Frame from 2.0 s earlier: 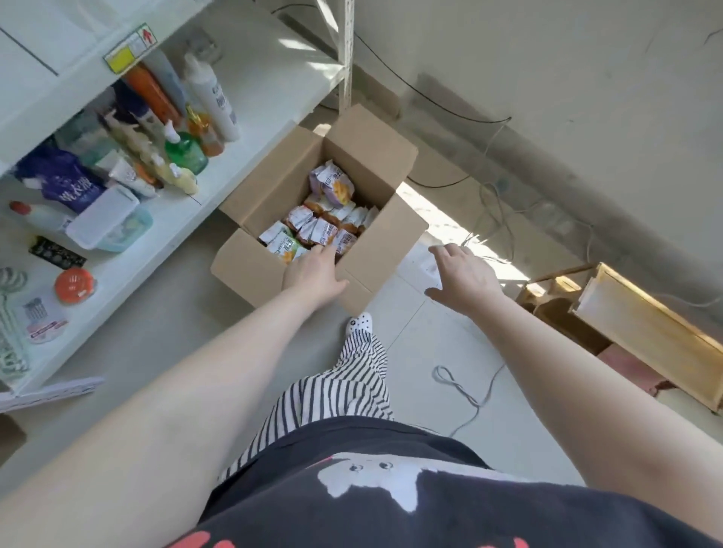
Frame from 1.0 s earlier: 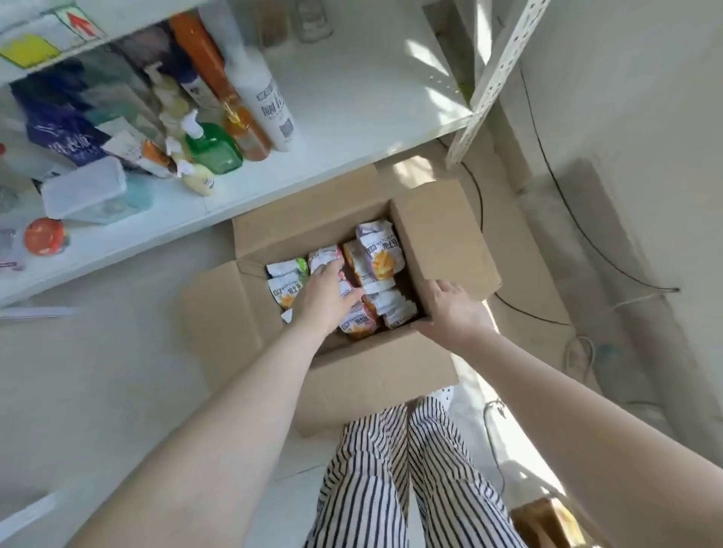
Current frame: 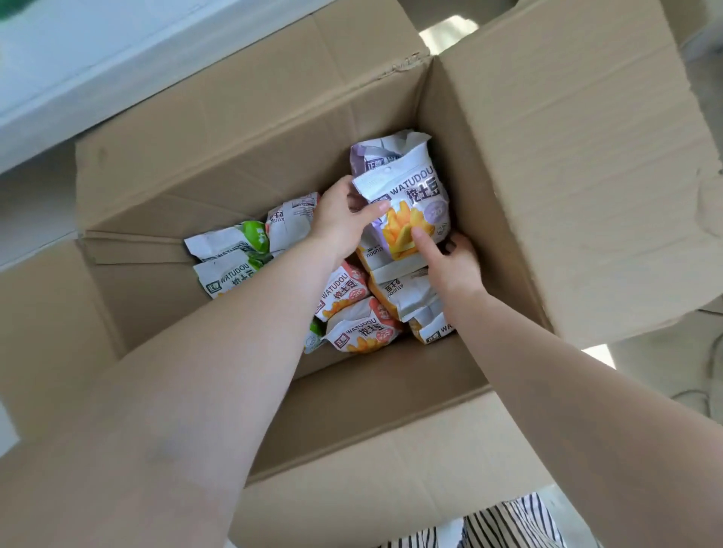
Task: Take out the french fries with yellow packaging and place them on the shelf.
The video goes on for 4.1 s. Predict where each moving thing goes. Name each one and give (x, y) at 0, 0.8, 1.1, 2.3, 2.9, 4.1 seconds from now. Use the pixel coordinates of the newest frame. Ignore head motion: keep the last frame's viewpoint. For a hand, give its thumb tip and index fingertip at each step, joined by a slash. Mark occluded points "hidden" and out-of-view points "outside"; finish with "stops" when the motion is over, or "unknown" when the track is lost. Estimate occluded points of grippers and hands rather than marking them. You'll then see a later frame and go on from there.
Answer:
purple and white fries bag: (404, 209) (415, 283) (422, 280) hidden hidden hidden
left hand: (385, 207)/(375, 189) (377, 182)/(345, 169) (392, 173)/(367, 169) unknown
right hand: (412, 227)/(440, 231) (408, 291)/(421, 280) (417, 288)/(430, 278) unknown

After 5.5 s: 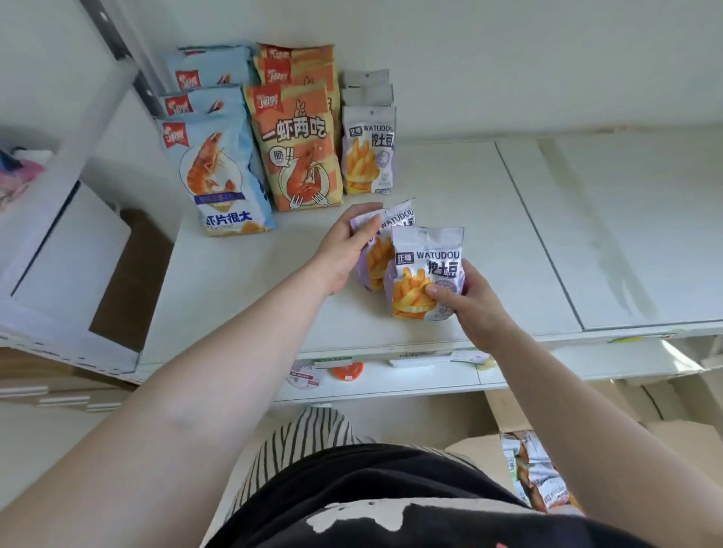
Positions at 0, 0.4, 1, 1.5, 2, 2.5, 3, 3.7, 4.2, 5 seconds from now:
purple and white fries bag: (425, 273) (404, 269) (396, 267) (389, 243) (380, 199) stops
purple and white fries bag: (381, 242) (394, 218) (405, 214) (391, 194) (386, 149) (386, 145) (387, 143) (386, 142) (378, 144) (378, 144)
left hand: (380, 217)/(383, 212) (384, 200)/(394, 218) (399, 229)/(384, 223) (391, 207)/(392, 178) (382, 178)/(382, 130) (379, 181)/(391, 127) (380, 179)/(391, 122) (380, 187)/(387, 121) (377, 176)/(371, 126) (436, 497)/(455, 442)
right hand: (422, 292)/(430, 269) (408, 288)/(422, 237) (390, 310)/(422, 237) (386, 289)/(404, 219) (374, 239)/(394, 181) (366, 233)/(413, 183) (365, 232)/(397, 184) (359, 231)/(403, 187) (392, 241)/(430, 194) (476, 527)/(510, 467)

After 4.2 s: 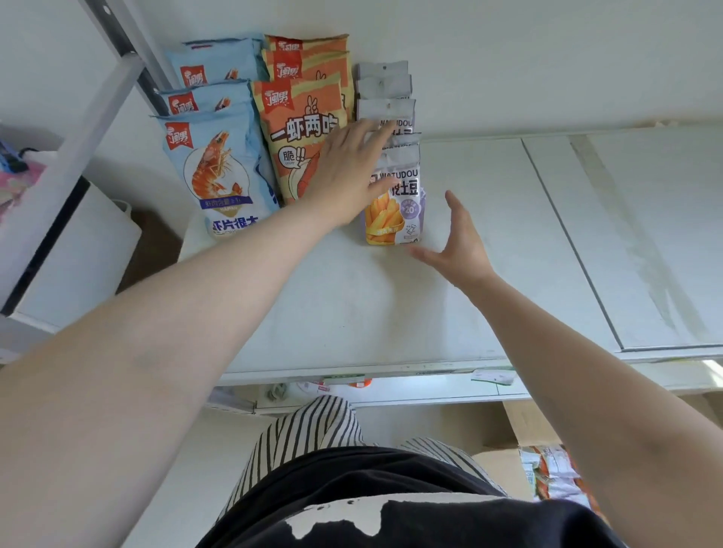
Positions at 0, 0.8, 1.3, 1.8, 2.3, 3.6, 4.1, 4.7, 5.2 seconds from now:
yellow and white fries bag: hidden hidden hidden (623, 510) (623, 510) (623, 510) (616, 500) (634, 504) outside
yellow and white fries bag: hidden hidden (633, 537) (633, 537) (633, 537) (633, 537) (622, 524) (653, 534) outside
left hand: (394, 179)/(388, 124) (456, 540)/(478, 478) outside outside outside (627, 530)/(615, 509) (609, 512)/(612, 514) (624, 507)/(622, 510) outside
right hand: (409, 249)/(451, 198) outside/(540, 507) outside outside outside outside/(645, 527) (624, 543)/(631, 523) (654, 534)/(665, 537) outside

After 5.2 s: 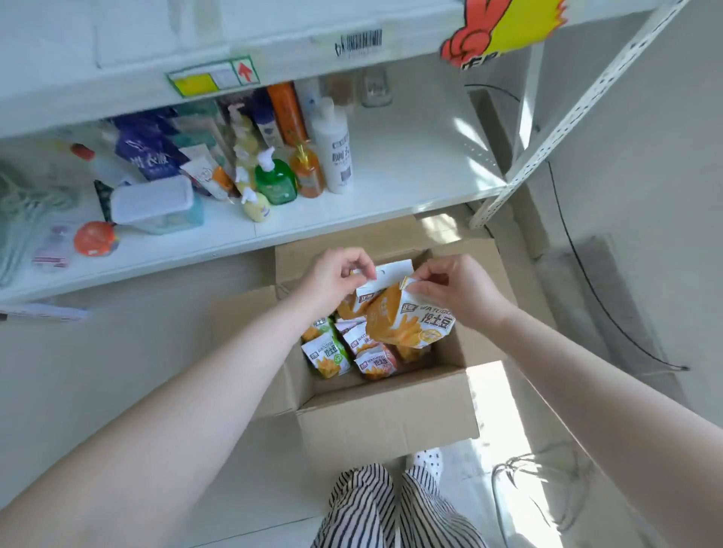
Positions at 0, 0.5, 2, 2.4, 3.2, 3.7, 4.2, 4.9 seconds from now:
yellow and white fries bag: (371, 288) (287, 267) outside outside outside outside outside outside
yellow and white fries bag: (409, 315) (395, 356) outside outside outside outside outside outside
left hand: (365, 281)/(373, 278) (269, 244)/(264, 215) outside outside outside outside outside outside
right hand: (409, 290)/(414, 291) (371, 256)/(399, 276) outside outside outside outside outside outside

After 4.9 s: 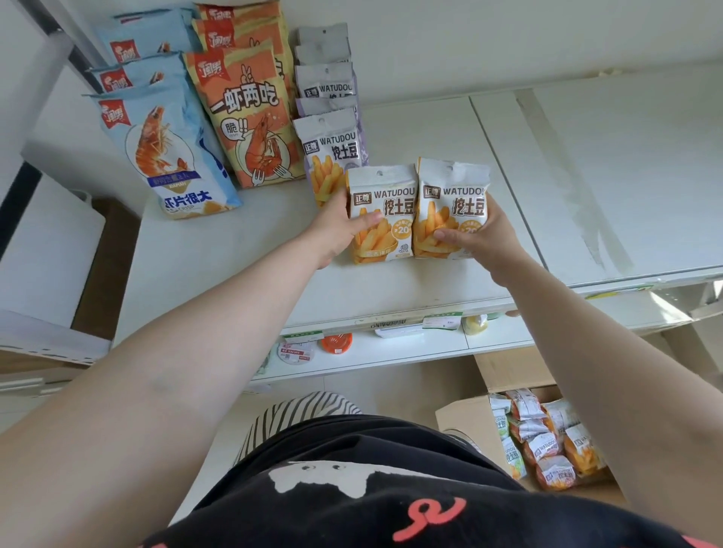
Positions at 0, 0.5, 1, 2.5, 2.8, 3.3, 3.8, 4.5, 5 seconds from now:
yellow and white fries bag: (382, 214) (390, 202) (435, 185) (413, 119) (392, 99) (374, 72) stops
yellow and white fries bag: (451, 209) (470, 234) (438, 241) (418, 156) (404, 117) (388, 84) (386, 78) (384, 79) (390, 77)
left hand: (380, 217)/(368, 186) (384, 190)/(372, 177) (428, 158)/(429, 151) (434, 123)/(430, 93) (411, 92)/(411, 56) (388, 64)/(387, 16) (382, 62)/(383, 12) (379, 71)/(382, 20) (379, 78)/(386, 19)
right hand: (436, 242)/(449, 206) (461, 263)/(467, 230) (437, 262)/(448, 218) (408, 200)/(427, 155) (391, 156)/(410, 120) (373, 119)/(395, 87) (375, 110)/(400, 75) (374, 106)/(402, 71) (381, 103)/(405, 80)

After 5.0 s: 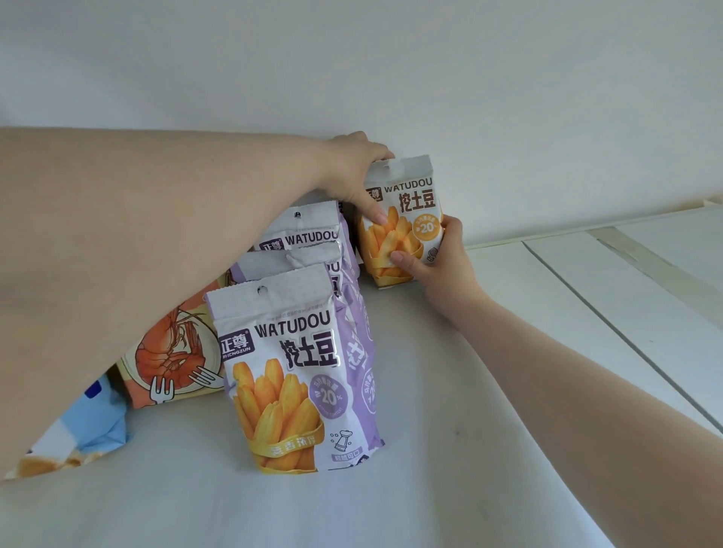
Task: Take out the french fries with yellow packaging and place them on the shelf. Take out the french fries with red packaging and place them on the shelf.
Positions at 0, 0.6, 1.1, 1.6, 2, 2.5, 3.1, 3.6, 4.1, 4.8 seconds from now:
yellow and white fries bag: (361, 209) (355, 219) (346, 219) (339, 188) (339, 188) (339, 188) hidden hidden hidden hidden
yellow and white fries bag: (402, 221) (397, 225) (395, 222) (393, 223) (398, 235) (398, 235) (398, 235) hidden hidden hidden
left hand: (386, 223)/(391, 158) (378, 235)/(386, 175) (391, 221)/(391, 163) (394, 205)/(391, 138) (445, 243)/(434, 150) unknown
right hand: (393, 255)/(426, 225) (386, 270)/(420, 226) (391, 257)/(418, 228) (399, 243)/(446, 205) (453, 284)/(492, 198) unknown

